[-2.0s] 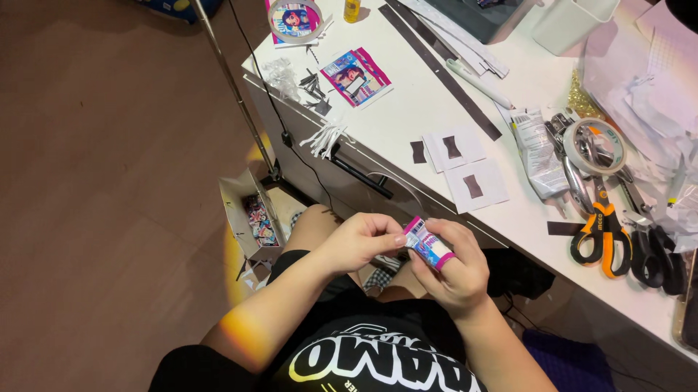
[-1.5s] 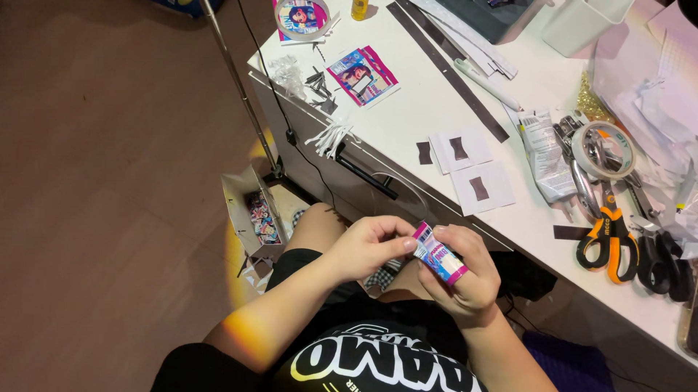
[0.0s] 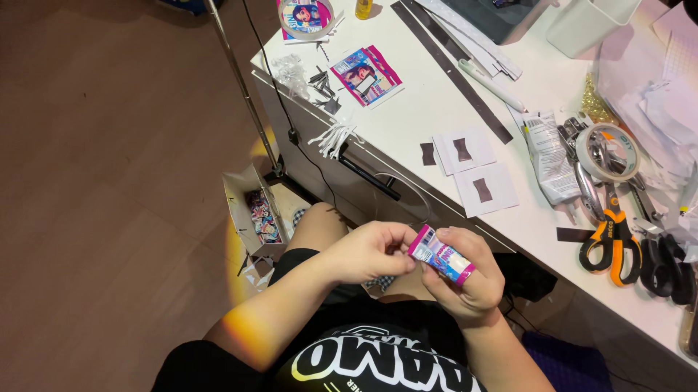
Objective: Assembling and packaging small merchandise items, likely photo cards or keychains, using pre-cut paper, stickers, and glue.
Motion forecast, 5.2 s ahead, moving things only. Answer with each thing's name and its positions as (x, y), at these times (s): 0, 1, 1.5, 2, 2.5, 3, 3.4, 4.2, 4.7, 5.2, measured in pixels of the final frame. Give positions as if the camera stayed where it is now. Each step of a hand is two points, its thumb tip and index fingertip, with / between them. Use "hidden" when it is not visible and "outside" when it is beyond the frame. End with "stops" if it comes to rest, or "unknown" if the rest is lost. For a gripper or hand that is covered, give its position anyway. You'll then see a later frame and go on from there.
pink printed paper sleeve: (441, 256) (440, 256) (432, 239) (423, 255) (426, 248) (415, 238) (403, 233) (424, 243) (437, 243) (447, 258)
large silver glue tube: (552, 161) (552, 161) (552, 161) (552, 161) (552, 161) (552, 161) (552, 161) (553, 144) (663, 175) (606, 255)
left hand: (416, 261)/(421, 256) (412, 242)/(415, 234) (404, 234)/(413, 212) (410, 240)/(416, 236) (425, 266)/(431, 216) (414, 237)/(425, 234) (402, 242)/(408, 224) (424, 259)/(426, 228) (436, 262)/(437, 232) (444, 274)/(448, 242)
right hand: (426, 262)/(438, 254) (426, 276)/(433, 251) (425, 255)/(431, 247) (411, 264)/(427, 266) (423, 254)/(436, 256) (578, 199)/(592, 185) (626, 186)/(624, 181) (544, 168)/(567, 170) (669, 186)/(656, 154) (575, 268)/(567, 232)

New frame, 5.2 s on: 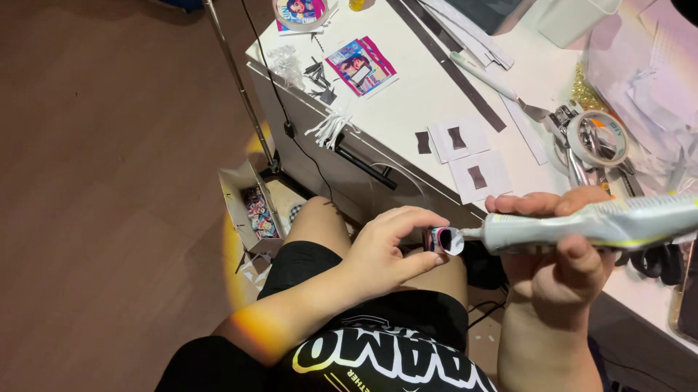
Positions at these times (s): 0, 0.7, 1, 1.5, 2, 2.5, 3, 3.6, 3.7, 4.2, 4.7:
pink printed paper sleeve: (443, 241) (451, 264) (451, 269) (452, 266) (450, 264) (444, 254) (448, 257) (450, 259) (450, 259) (455, 257) (455, 251)
large silver glue tube: (594, 225) (590, 270) (592, 278) (591, 288) (591, 268) (583, 260) (586, 263) (590, 262) (592, 260) (591, 260) (596, 257)
left hand: (440, 256)/(444, 225) (447, 279)/(457, 247) (451, 286)/(460, 254) (449, 280)/(456, 250) (450, 273)/(455, 251) (440, 261)/(446, 242) (447, 260)/(449, 242) (446, 261)/(448, 247) (445, 258)/(448, 246) (446, 251)/(451, 243) (449, 251)/(452, 237)
right hand: (566, 242)/(558, 210) (576, 301)/(568, 249) (584, 307)/(567, 256) (577, 299)/(564, 263) (564, 281)/(560, 249) (549, 275)/(542, 249) (568, 278)/(558, 248) (548, 266)/(544, 256) (542, 263)/(541, 255) (537, 261)/(540, 253) (550, 258)/(559, 238)

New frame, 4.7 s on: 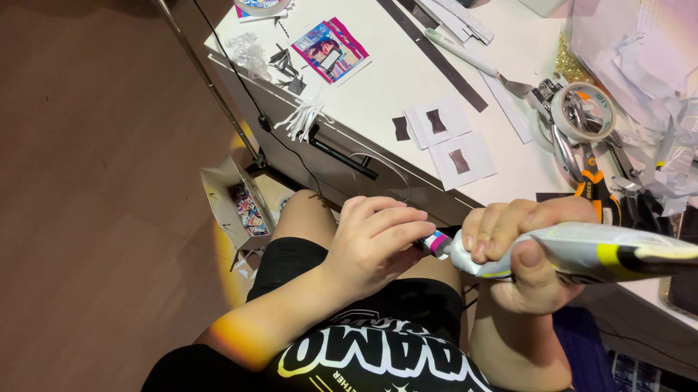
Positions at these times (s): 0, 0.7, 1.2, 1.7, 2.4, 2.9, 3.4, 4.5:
large silver glue tube: (567, 250) (555, 237) (555, 236) (555, 233) (557, 232) (560, 236) (565, 250) (572, 277)
left hand: (429, 242)/(430, 228) (433, 251)/(428, 228) (431, 247)/(428, 228) (435, 265)/(433, 236) (437, 269)/(439, 238) (437, 270)/(441, 238) (436, 274)/(443, 238) (433, 245)/(428, 231)
right hand: (525, 249)/(534, 226) (506, 229)/(512, 224) (502, 228)/(515, 224) (505, 220)/(518, 216) (500, 220)/(520, 213) (505, 225)/(518, 221) (513, 236)/(531, 227) (529, 273)/(546, 253)

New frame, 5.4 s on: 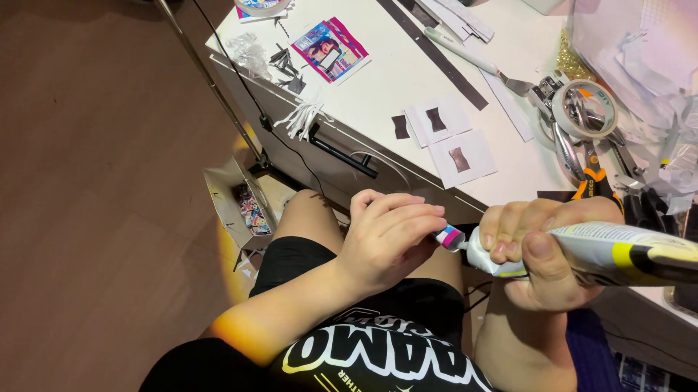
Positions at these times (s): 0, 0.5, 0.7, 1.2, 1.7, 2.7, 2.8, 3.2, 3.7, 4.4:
pink printed paper sleeve: (447, 236) (438, 239) (433, 235) (433, 243) (428, 237) (431, 229) (434, 230) (440, 233) (439, 235) (434, 227)
large silver glue tube: (578, 253) (581, 242) (576, 239) (574, 231) (564, 223) (567, 222) (569, 220) (577, 216) stops
left hand: (432, 227)/(440, 224) (441, 244)/(442, 225) (435, 245)/(438, 223) (445, 261)/(445, 233) (438, 255)/(437, 229) (430, 236)/(432, 218) (433, 234)/(433, 218) (439, 238)/(438, 220) (440, 239)/(440, 222) (430, 233)/(433, 213)
right hand: (532, 239)/(550, 230) (538, 226)/(556, 218) (532, 223)/(543, 222) (529, 212)/(542, 211) (513, 208)/(528, 206) (521, 209)/(535, 205) (522, 209)/(536, 205) (540, 208)/(543, 211) (562, 198)/(567, 204) (563, 202)/(570, 195)

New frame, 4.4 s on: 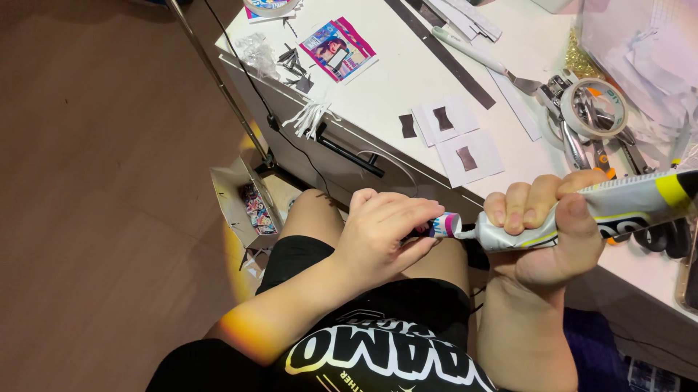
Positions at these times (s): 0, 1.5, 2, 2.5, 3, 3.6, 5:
pink printed paper sleeve: (440, 225) (378, 149) (400, 89) (406, 63) (406, 50) stops
large silver glue tube: (589, 211) hidden hidden hidden (537, 310) (657, 152) (523, 141)
small black cutout with white backing: (408, 125) (408, 125) (408, 125) (408, 125) (408, 125) (408, 125) (388, 180)
left hand: (436, 232)/(439, 211) (382, 167)/(382, 136) (382, 101)/(399, 78) (389, 60)/(410, 53) (365, 45)/(395, 33) (396, 142)/(394, 132) (381, 182)/(378, 170)

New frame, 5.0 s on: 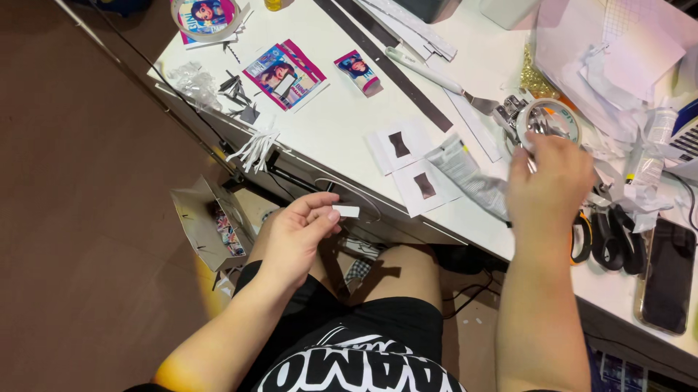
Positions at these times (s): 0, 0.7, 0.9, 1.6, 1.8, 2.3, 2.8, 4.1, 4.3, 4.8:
large silver glue tube: (472, 177) (474, 159) (485, 155) (486, 163) stops
white tape roll: (549, 126) (549, 126) (549, 126) (561, 118) (537, 177) (451, 237) (480, 236) (552, 139) stops
small black cutout with white backing: (345, 211) (353, 224) (353, 226) (359, 233) (367, 231) (390, 239) (389, 241) (331, 160) (335, 146) (333, 141)
left hand: (337, 213)/(334, 199) (345, 229)/(342, 220) (346, 232)/(342, 222) (348, 236)/(347, 234) (356, 235)/(355, 235) (376, 238)/(376, 239) (374, 242)/(374, 238) (323, 161)/(320, 151) (328, 148)/(326, 138) (323, 153)/(324, 145)
right hand: (514, 152)/(523, 140) (475, 174)/(497, 147) (483, 166)/(506, 142) (551, 153)/(552, 138) (513, 191)/(519, 178) (419, 253)/(428, 243) (426, 245)/(440, 236) (528, 158)/(537, 144) (490, 180)/(492, 177) (470, 187)/(476, 181)

